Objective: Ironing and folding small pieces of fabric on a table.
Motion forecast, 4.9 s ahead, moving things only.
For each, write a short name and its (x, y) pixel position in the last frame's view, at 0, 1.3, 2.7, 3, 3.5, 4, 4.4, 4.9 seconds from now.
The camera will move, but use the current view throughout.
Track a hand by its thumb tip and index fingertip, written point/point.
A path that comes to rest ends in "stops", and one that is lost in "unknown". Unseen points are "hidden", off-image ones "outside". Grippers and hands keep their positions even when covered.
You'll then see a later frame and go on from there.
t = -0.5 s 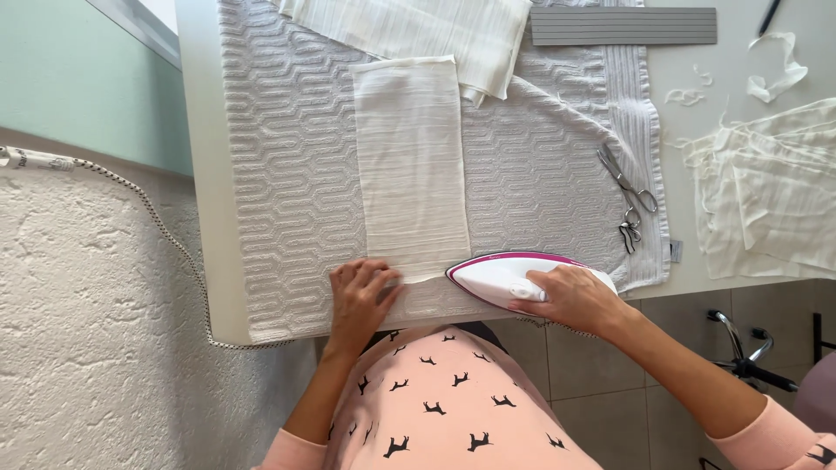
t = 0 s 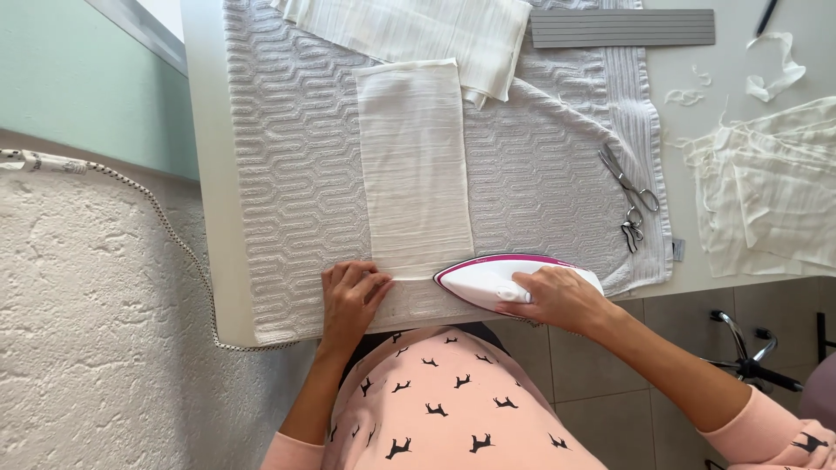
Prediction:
white and magenta iron: (513, 285) (457, 286) (508, 294) (524, 298) (499, 294) (424, 291) (429, 291) (555, 303)
left hand: (395, 280)/(389, 279) (363, 283)/(357, 275) (374, 311)/(387, 290) (375, 311)/(388, 291) (375, 312)/(386, 293) (333, 312)/(324, 291) (331, 299)/(322, 277) (403, 109)/(409, 81)
right hand: (501, 307)/(527, 296) (439, 311)/(465, 294) (500, 308)/(527, 307) (517, 309)/(543, 311) (482, 318)/(506, 303) (409, 315)/(438, 302) (411, 311)/(440, 297) (544, 298)/(563, 319)

